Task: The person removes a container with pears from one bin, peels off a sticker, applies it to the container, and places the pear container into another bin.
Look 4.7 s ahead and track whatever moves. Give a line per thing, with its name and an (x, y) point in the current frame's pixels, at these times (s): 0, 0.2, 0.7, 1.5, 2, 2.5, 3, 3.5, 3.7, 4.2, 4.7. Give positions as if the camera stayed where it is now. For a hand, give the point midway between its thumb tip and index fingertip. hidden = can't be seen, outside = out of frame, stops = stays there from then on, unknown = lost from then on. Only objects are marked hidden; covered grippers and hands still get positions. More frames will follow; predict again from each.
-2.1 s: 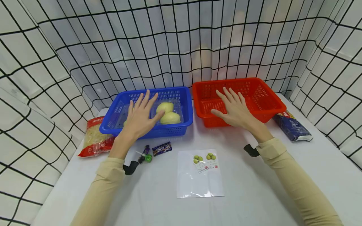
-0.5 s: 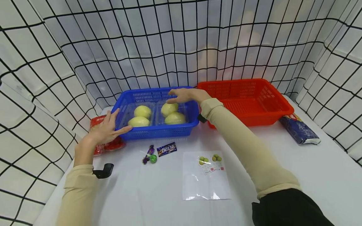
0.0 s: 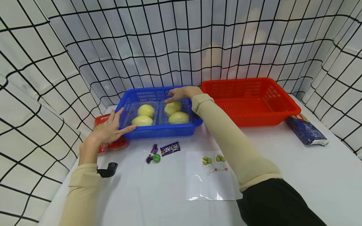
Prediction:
clear plastic container with two pears: (176, 113) (176, 113) (176, 110) (174, 102) (181, 100) (195, 169) (196, 189) (191, 189) stops
right hand: (161, 99) (162, 102) (164, 99) (167, 88) (180, 86) (183, 145) (177, 163) (193, 149) (202, 156) (205, 156) (205, 158)

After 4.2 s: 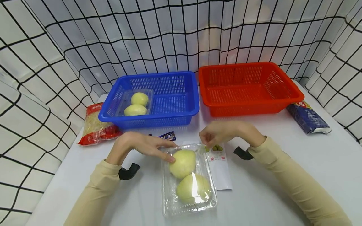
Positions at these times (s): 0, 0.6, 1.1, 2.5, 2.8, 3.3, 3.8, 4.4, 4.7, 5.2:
pear label sticker: hidden hidden (210, 153) (212, 155) (213, 156) (214, 157) (215, 159) (215, 160) (215, 161) (215, 163)
left hand: (169, 151) (179, 150) (179, 153) (184, 145) stops
right hand: (201, 147) (200, 150) (204, 151) (209, 156) (211, 155) (213, 155) (212, 158) (213, 162) (213, 164) (212, 167)

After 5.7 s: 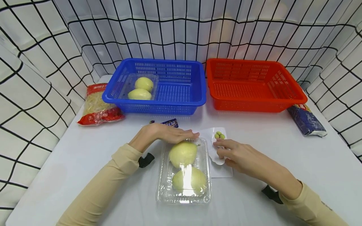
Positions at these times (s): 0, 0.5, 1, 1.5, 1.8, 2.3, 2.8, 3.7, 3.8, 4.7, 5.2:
clear plastic container with two pears: (184, 170) (184, 170) (184, 170) (184, 170) (184, 170) (184, 170) (184, 170) (184, 170) (184, 170) (237, 116) (276, 64)
pear label sticker: (217, 157) (217, 158) (217, 155) (219, 154) (225, 161) (210, 161) (185, 160) (184, 160) (184, 160) (238, 120) (276, 64)
right hand: (215, 160) (216, 160) (218, 157) (220, 155) (223, 161) (203, 159) (177, 153) (181, 151) (185, 141) (250, 98) (286, 46)

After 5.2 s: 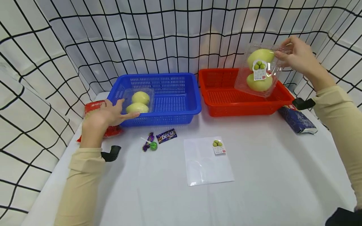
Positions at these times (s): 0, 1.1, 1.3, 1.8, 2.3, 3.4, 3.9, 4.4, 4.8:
clear plastic container with two pears: (260, 70) (252, 89) (250, 92) stops
clear plastic container with two pears: (139, 102) (139, 102) (139, 102) (139, 102) (139, 102) (139, 102) (138, 98) (155, 74) (184, 90)
pear label sticker: (260, 70) (253, 85) stops

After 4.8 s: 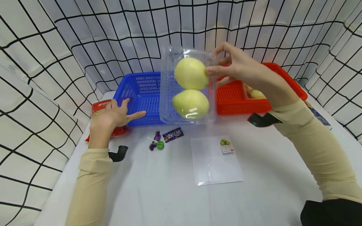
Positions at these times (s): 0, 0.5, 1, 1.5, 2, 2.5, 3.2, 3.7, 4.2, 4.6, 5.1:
clear plastic container with two pears: (189, 87) (207, 141) (203, 168) (204, 167) stops
pear label sticker: (226, 146) (226, 146) (226, 146) (226, 146) (226, 146) (226, 136) (235, 115) (205, 149) (204, 164) (204, 164) (207, 165)
left hand: (130, 106) (129, 106) (130, 106) (130, 106) (171, 127) (192, 141) (191, 140) (185, 138) (185, 137) (181, 131) (152, 98)
right hand: (202, 67) (213, 117) (203, 140) (204, 140) (219, 149) (219, 136) (226, 119) (199, 148) (201, 170) (199, 136) (201, 134)

